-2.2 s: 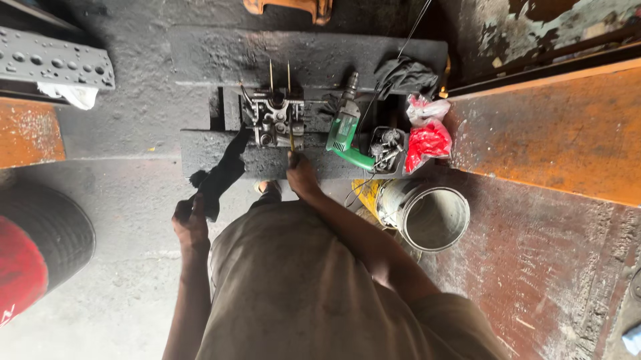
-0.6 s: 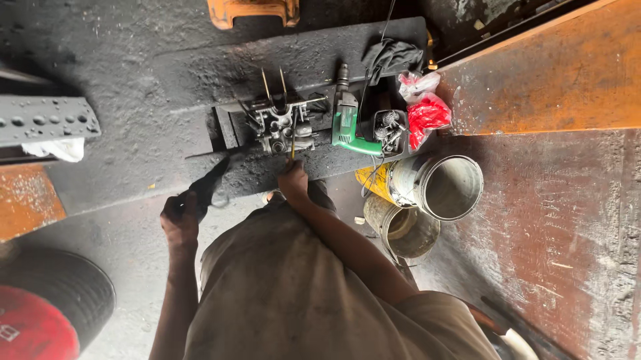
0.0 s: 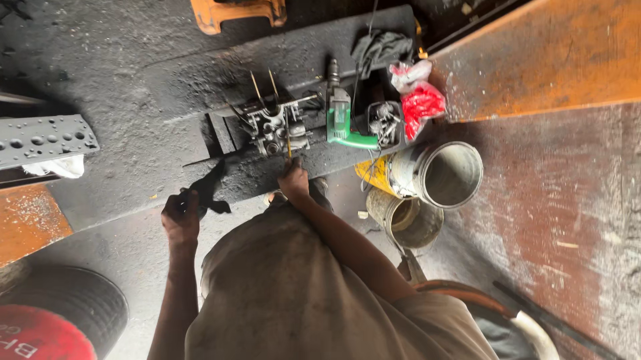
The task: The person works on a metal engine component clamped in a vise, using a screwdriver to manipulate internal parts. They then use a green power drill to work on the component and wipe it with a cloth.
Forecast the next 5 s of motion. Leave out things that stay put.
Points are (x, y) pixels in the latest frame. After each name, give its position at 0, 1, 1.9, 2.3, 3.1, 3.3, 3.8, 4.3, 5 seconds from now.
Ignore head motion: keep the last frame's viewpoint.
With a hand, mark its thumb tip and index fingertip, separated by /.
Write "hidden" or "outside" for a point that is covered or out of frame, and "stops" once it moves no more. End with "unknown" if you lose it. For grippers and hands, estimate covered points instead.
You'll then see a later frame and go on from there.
yellow-shafted screwdriver: (289, 148) (330, 129) (350, 119) (355, 116) (366, 109) (359, 116) (347, 114) (343, 116) (340, 118)
black cloth rag: (203, 191) (239, 169) (271, 159) (279, 155) (301, 170) (308, 177) (311, 170) (287, 169) (294, 170)
left hand: (196, 191)/(190, 200) (234, 177)/(228, 183) (271, 165)/(262, 167) (279, 157)/(270, 160) (295, 185)/(288, 187) (304, 189)/(296, 187) (302, 184)/(292, 182) (276, 181)/(268, 180) (286, 180)/(279, 178)
right hand: (285, 155)/(290, 157) (330, 133)/(330, 146) (351, 121)/(355, 127) (355, 121)/(362, 125) (360, 114)/(366, 107) (359, 117)/(361, 108) (343, 126)/(347, 115) (327, 127)/(333, 120) (335, 127)/(334, 121)

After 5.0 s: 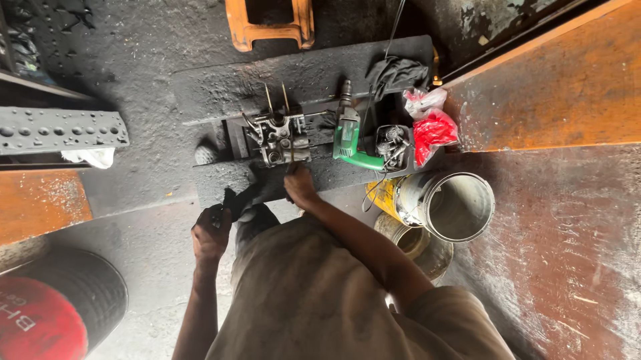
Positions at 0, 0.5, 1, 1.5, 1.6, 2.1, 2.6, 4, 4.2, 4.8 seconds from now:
yellow-shafted screwdriver: (292, 156) (304, 148) (310, 153) (316, 130) (317, 126) (314, 131) (317, 151) (299, 162) (302, 159) (397, 192)
black cloth rag: (238, 201) (240, 201) (241, 196) (244, 196) (242, 199) (233, 203) (246, 187) (255, 198) (251, 198) (267, 194)
left hand: (228, 210)/(223, 207) (228, 213)/(223, 210) (234, 205)/(229, 202) (237, 207)/(231, 205) (234, 211)/(228, 208) (224, 214)/(217, 210) (239, 193)/(233, 188) (243, 214)/(237, 209) (239, 211)/(232, 207) (259, 202)/(253, 201)
right hand: (286, 164)/(286, 159) (303, 159)/(303, 165) (314, 160)/(312, 164) (327, 133)/(336, 133) (321, 127)/(335, 123) (328, 123)/(335, 121) (315, 150)/(323, 161) (290, 168)/(298, 155) (294, 166)/(299, 157) (388, 196)/(391, 198)

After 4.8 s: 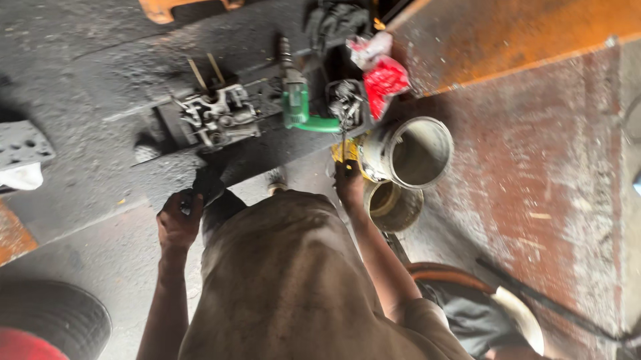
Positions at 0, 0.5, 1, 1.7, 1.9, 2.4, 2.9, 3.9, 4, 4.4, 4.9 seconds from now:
yellow-shafted screwdriver: (345, 155) (370, 186) (367, 182) (367, 184) (367, 184) (365, 184) (365, 185) (368, 190) (358, 194) (371, 187) (359, 196)
black cloth rag: (206, 185) (221, 190) (220, 195) (223, 192) (224, 193) (220, 194) (226, 194) stops
left hand: (198, 195)/(192, 196) (214, 201)/(205, 197) (213, 208)/(206, 207) (217, 208)/(209, 206) (217, 208)/(209, 205) (210, 208)/(202, 204) (219, 208)/(211, 204) stops
right hand: (336, 162)/(341, 162) (367, 192)/(367, 191) (369, 179)/(367, 184) (363, 189)/(362, 188) (364, 181)/(358, 182) (362, 179)/(359, 182) (363, 180)/(360, 184) (354, 197)/(360, 194) (350, 209)/(356, 203) (368, 186)/(368, 190) (358, 198)/(357, 201)

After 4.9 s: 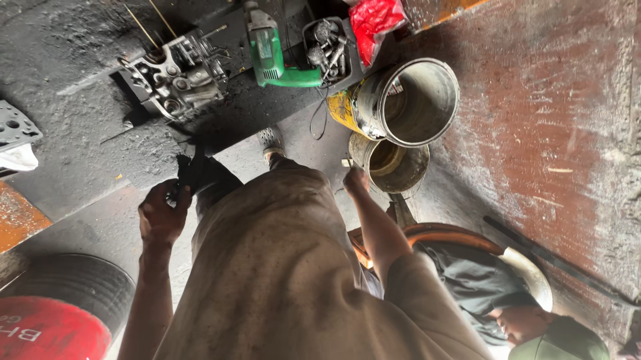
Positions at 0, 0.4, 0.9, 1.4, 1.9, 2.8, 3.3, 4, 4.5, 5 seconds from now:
yellow-shafted screwdriver: (351, 162) (359, 148) (343, 170) (347, 142) (252, 158) (247, 152) (255, 150) (207, 84) (205, 59) (224, 97)
black cloth rag: (194, 171) (195, 173) (195, 173) (187, 163) (173, 161) (99, 162) (180, 143) (189, 64) (207, 84) (207, 90)
left hand: (187, 187)/(179, 184) (189, 189)/(181, 185) (190, 187)/(182, 183) (176, 174)/(179, 172) (149, 181)/(160, 180) (86, 167)/(83, 154) (171, 135)/(158, 122) (188, 83)/(167, 71) (229, 98)/(196, 80) (227, 117)/(212, 90)
right hand: (349, 165)/(348, 168) (357, 142)/(355, 148) (341, 158)/(341, 159) (364, 157)/(363, 153) (284, 164)/(286, 164) (276, 167)/(277, 158) (281, 164)/(274, 152) (213, 92)/(224, 92) (217, 52)/(232, 57) (221, 92)/(231, 102)

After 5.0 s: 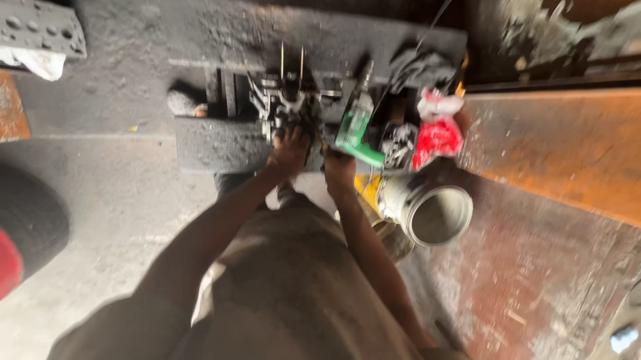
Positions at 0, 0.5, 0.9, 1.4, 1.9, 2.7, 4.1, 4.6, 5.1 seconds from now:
yellow-shafted screwdriver: (322, 146) (316, 156) (310, 143) (342, 191) (340, 165) (307, 121) (301, 144) (344, 187) (318, 130)
black cloth rag: (303, 128) (302, 127) (298, 130) (299, 171) (301, 127) (297, 127) (299, 126) (307, 143) (301, 116)
left hand: (307, 154)/(308, 130) (307, 161)/(305, 138) (297, 171)/(305, 155) (287, 185)/(290, 165) (303, 98)/(302, 92) (300, 131)/(295, 123) (298, 137)/(291, 130) (293, 129)/(289, 128) (298, 109)/(294, 103)
right hand: (323, 143)/(324, 151) (321, 151)/(312, 162) (312, 147)/(306, 143) (354, 196)/(349, 198) (346, 185)/(349, 176) (314, 106)/(316, 102) (296, 144)/(295, 139) (350, 203)/(346, 197) (322, 136)/(319, 143)

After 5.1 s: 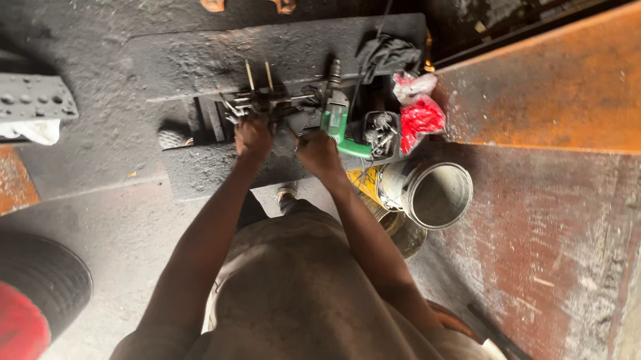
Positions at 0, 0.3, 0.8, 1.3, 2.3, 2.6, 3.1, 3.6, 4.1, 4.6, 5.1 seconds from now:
yellow-shafted screwdriver: (294, 135) (290, 136) (281, 137) (286, 151) (335, 203) (341, 176) (290, 129) (289, 140) (288, 150) (287, 143) (312, 190)
black cloth rag: (277, 126) (284, 137) (277, 128) (289, 131) (264, 185) (279, 141) (280, 124) (280, 138) (280, 134) (282, 130) (274, 185)
left hand: (273, 119)/(269, 115) (275, 124)/(273, 117) (279, 133)/(273, 123) (276, 139)/(272, 137) (265, 164)/(262, 164) (276, 119)/(272, 114) (281, 122)/(268, 115) (286, 150)/(279, 140) (279, 141)/(275, 134) (281, 136)/(276, 129) (274, 171)/(268, 171)
right hand: (299, 140)/(299, 147) (291, 109)/(298, 104) (282, 137)/(294, 131) (292, 159)/(289, 160) (346, 219)/(338, 210) (350, 194)/(355, 183) (288, 138)/(300, 140) (291, 120)/(297, 119) (279, 175)/(282, 167) (284, 142)/(282, 148) (323, 202)/(317, 202)

